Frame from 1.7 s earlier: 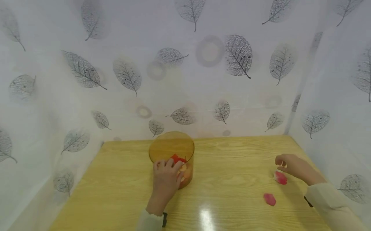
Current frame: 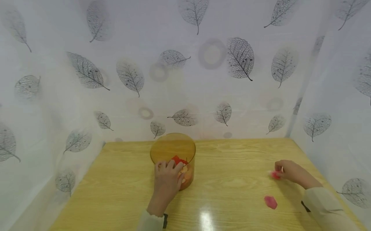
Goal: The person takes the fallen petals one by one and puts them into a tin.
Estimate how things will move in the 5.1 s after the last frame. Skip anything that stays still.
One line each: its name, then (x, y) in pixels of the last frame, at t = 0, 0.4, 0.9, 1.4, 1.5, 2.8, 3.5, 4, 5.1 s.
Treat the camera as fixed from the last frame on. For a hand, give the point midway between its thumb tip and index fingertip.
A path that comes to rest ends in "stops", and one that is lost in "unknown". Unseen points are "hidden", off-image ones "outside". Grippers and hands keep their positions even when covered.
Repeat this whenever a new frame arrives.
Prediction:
pink petal with white tip: (276, 175) (262, 161) (207, 143) hidden hidden hidden hidden hidden hidden
white petal: hidden (279, 174) (279, 174) (279, 174) (279, 174) (279, 174) (278, 176) (279, 174) (210, 139)
right hand: (277, 175) (263, 162) (210, 145) (188, 151) (189, 151) (278, 170) (276, 174) (278, 177) (210, 142)

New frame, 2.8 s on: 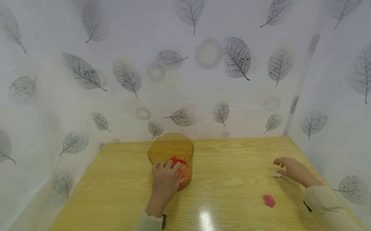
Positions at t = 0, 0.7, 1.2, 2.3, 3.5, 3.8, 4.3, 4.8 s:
white petal: (276, 174) (275, 175) (276, 173) (207, 139) hidden hidden hidden hidden
right hand: (275, 169) (274, 173) (276, 176) (207, 142) (187, 145) (198, 148) (244, 172) (263, 198)

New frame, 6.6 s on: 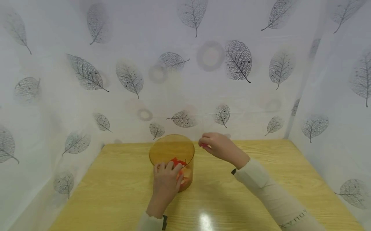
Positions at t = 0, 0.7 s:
right hand: (201, 148) (161, 147)

